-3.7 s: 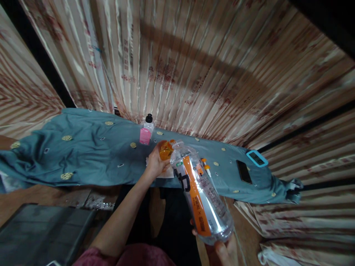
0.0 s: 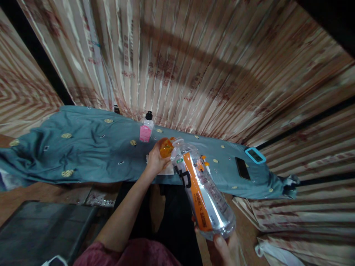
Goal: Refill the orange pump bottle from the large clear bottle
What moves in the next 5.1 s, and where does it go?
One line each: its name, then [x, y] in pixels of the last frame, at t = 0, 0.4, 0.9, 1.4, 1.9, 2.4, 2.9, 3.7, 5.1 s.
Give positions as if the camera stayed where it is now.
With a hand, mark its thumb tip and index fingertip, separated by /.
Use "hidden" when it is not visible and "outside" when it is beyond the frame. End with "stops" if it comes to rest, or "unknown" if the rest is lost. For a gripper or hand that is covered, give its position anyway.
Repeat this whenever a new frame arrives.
right hand: [214, 233]/[210, 214] [213, 234]/[211, 216] [212, 240]/[209, 210] [212, 244]/[209, 208] [212, 242]/[209, 210] [213, 239]/[209, 214] [213, 238]/[209, 211] [213, 239]/[209, 208] [210, 234]/[210, 207]

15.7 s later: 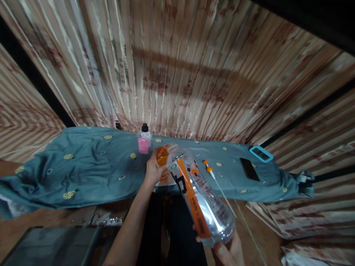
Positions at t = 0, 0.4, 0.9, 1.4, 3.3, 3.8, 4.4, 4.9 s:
right hand: [213, 241]/[215, 216] [213, 247]/[212, 211] [213, 243]/[213, 210] [211, 237]/[213, 207] unknown

